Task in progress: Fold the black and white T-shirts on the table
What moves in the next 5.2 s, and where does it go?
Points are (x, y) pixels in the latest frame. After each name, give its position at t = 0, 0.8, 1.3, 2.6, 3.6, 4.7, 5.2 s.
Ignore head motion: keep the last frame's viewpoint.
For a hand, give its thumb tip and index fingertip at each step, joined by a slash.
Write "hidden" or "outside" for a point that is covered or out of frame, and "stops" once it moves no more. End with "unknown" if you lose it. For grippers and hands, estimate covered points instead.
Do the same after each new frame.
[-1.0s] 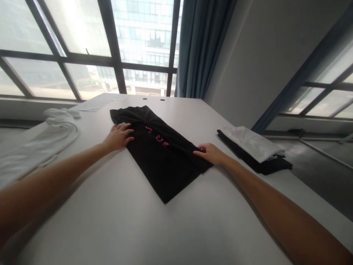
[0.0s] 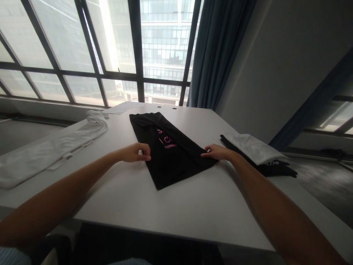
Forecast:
black T-shirt with pink lettering: (169, 149) (167, 146) (165, 145) (165, 145) (165, 147) (156, 156) (156, 157)
left hand: (153, 159)/(148, 159) (167, 186)/(165, 176) (168, 174)/(165, 176) (166, 186)/(161, 185) (156, 198)/(158, 186) (112, 209)/(118, 198) (117, 187)/(131, 185)
right hand: (198, 156)/(204, 156) (172, 163)/(173, 157) (169, 164)/(172, 164) (174, 164)/(180, 169) (182, 156)/(189, 160) (194, 178)/(191, 173) (194, 170)/(186, 165)

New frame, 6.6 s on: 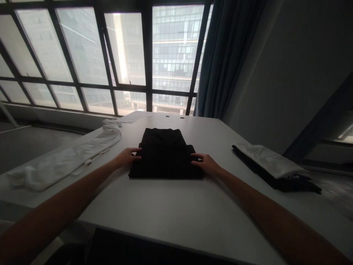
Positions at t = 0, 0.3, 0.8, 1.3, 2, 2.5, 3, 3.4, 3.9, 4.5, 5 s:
left hand: (143, 159)/(143, 150) (139, 153)/(138, 142) (141, 149)/(140, 145) (142, 143)/(141, 142) (145, 143)/(144, 140) (143, 145)/(141, 141) (142, 144)/(143, 142) (141, 141)/(144, 139) (145, 143)/(146, 140) (161, 162)/(160, 154) (149, 154)/(147, 147)
right hand: (191, 163)/(190, 155) (192, 161)/(187, 152) (186, 151)/(187, 145) (187, 147)/(186, 145) (186, 147)/(186, 142) (186, 148)/(185, 144) (187, 147)/(187, 143) (189, 146)/(188, 141) (187, 146)/(188, 141) (164, 160)/(167, 153) (178, 153)/(182, 148)

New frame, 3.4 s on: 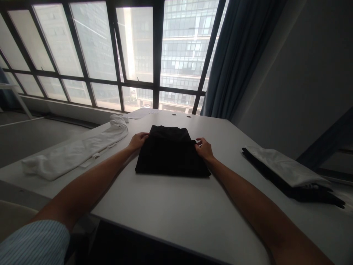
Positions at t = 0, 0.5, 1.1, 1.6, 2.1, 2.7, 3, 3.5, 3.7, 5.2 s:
left hand: (148, 137)/(150, 135) (151, 140)/(152, 137) (167, 160)/(166, 151) (155, 151)/(153, 143) (147, 149)/(148, 145) (143, 158)/(151, 156) (142, 153)/(145, 153) (151, 147)/(148, 141) (150, 147)/(150, 138) (151, 149)/(148, 143)
right hand: (196, 145)/(195, 141) (194, 145)/(195, 140) (170, 159)/(173, 151) (185, 152)/(188, 147) (193, 150)/(191, 147) (199, 160)/(190, 158) (199, 154)/(196, 155) (193, 148)/(193, 145) (193, 151)/(191, 146) (189, 152)/(194, 147)

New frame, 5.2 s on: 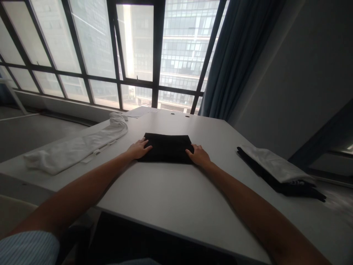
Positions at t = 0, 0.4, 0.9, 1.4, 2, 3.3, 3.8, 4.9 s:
black T-shirt with pink lettering: (168, 149) (168, 149) (179, 164) (181, 163) (179, 162) (183, 158) (203, 136) (237, 138)
left hand: (151, 146)/(148, 140) (146, 147)/(148, 145) (172, 154)/(172, 148) (162, 151)/(160, 144) (178, 188)/(188, 171) (172, 186)/(185, 171) (168, 173)/(173, 161) (165, 170)/(170, 162)
right hand: (187, 149)/(192, 145) (190, 153)/(193, 148) (182, 152)/(181, 143) (191, 146)/(194, 143) (192, 146)/(195, 144) (198, 153)/(200, 153) (216, 124)/(219, 123) (222, 143)/(226, 143)

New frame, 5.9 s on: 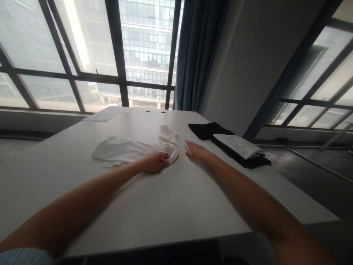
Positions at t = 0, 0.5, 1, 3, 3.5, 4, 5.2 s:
loose white T-shirt: (135, 149) (157, 152) (159, 149) (162, 154) (166, 167) (156, 144) (154, 148)
left hand: (166, 161)/(167, 159) (116, 163)/(121, 151) (106, 146)/(107, 145) unknown
right hand: (187, 152)/(185, 141) (200, 149)/(200, 146) (211, 148)/(213, 143) (222, 140)/(222, 142) (242, 141)/(240, 140) (201, 125)/(203, 125) (196, 162)/(187, 156)

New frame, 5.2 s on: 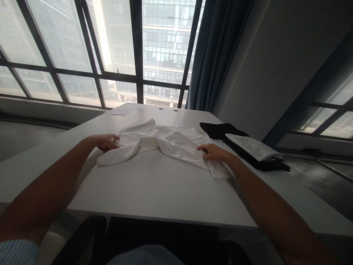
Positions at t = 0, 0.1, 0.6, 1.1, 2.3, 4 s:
loose white T-shirt: (164, 143) (165, 142) (163, 145) (167, 146) (168, 147) (163, 167)
left hand: (120, 149)/(119, 140) (117, 152)/(121, 142) (104, 142)/(105, 136) (127, 140)/(126, 137) (133, 131)/(131, 135) (140, 127)/(133, 123)
right hand: (205, 158)/(197, 152) (210, 154)/(202, 151) (222, 156)/(221, 156) (206, 153)/(207, 152) (213, 158)/(219, 158) (191, 140)/(195, 135)

